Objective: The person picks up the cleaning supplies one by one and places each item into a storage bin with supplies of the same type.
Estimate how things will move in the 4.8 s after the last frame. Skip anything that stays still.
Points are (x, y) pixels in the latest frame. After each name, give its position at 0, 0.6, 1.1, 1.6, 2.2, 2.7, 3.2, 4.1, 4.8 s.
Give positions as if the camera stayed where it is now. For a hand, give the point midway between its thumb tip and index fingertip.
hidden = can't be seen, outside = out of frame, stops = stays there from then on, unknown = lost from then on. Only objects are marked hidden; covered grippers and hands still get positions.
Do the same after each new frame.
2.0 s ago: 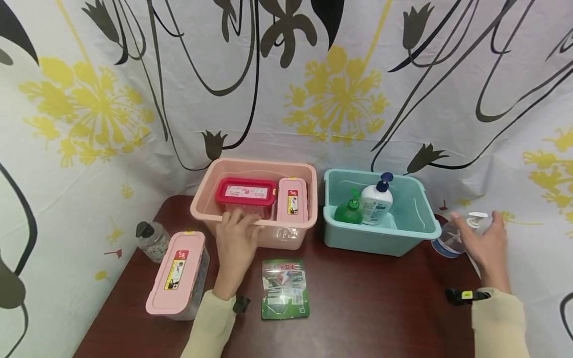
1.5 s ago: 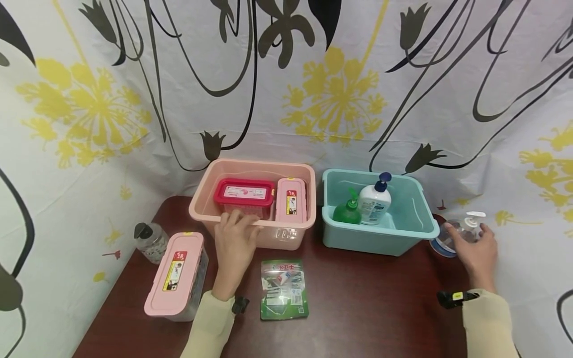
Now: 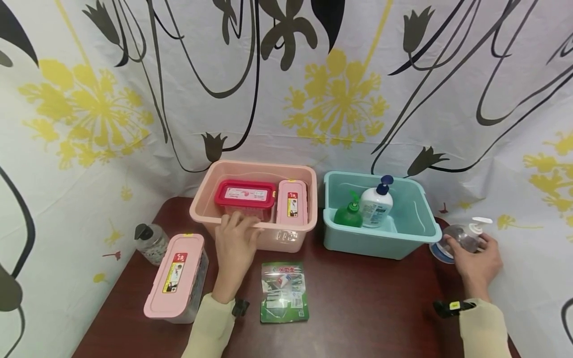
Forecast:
clear pump bottle with white pump: (458, 242) (462, 241) (466, 235) (471, 224) (470, 216) (452, 211) (429, 209) (407, 212) (391, 212)
right hand: (471, 236) (475, 234) (481, 227) (485, 216) (484, 207) (465, 202) (441, 198) (417, 201) (402, 203)

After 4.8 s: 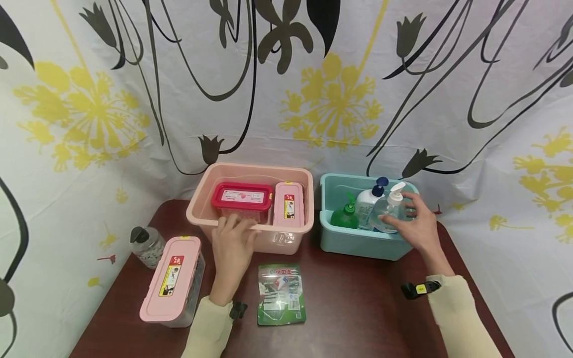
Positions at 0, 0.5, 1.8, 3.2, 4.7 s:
clear pump bottle with white pump: (387, 213) (382, 224) stops
left hand: (264, 225) (265, 225) (264, 224) (264, 225) (257, 241)
right hand: (397, 204) (398, 200) (377, 215) (400, 239) (400, 240)

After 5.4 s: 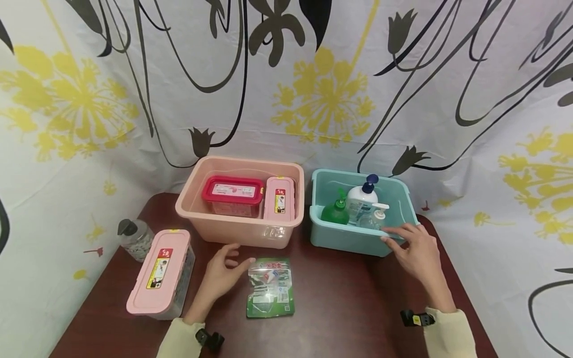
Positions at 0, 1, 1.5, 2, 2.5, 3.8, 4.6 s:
green and silver cleaner pouch: (269, 287) (270, 288) (270, 288) (272, 280) (272, 276) (260, 246) (252, 226)
left hand: (251, 253) (259, 275) (260, 277) (267, 274) (267, 271) (255, 241) (245, 220)

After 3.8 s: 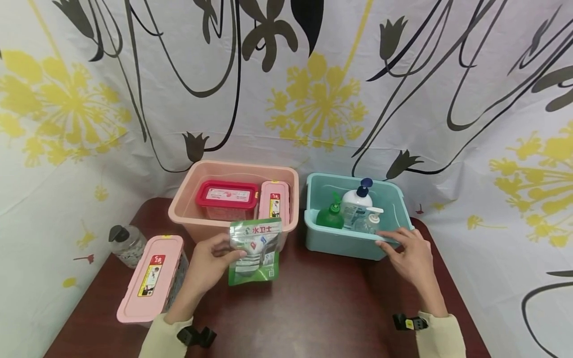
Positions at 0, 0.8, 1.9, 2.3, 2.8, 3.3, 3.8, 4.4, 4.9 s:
green and silver cleaner pouch: (254, 252) (245, 231) (228, 197) (225, 189) (223, 190) (223, 194) (228, 210) hidden hidden
left hand: (248, 246) (238, 225) (221, 195) (219, 185) (217, 185) (218, 188) (219, 192) (219, 202) (212, 209)

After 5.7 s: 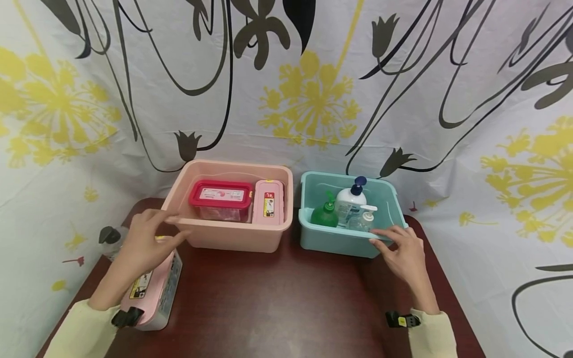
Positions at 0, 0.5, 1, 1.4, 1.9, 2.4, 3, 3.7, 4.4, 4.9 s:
large clear box with pink lid: (149, 283) (149, 283) (149, 283) (146, 283) (147, 284) (146, 283) (153, 282) (166, 278) (174, 269) (179, 261)
left hand: (189, 225) (175, 240) (161, 255) (164, 258) (164, 258) (163, 259) (171, 263) (186, 262) (197, 260) (205, 256)

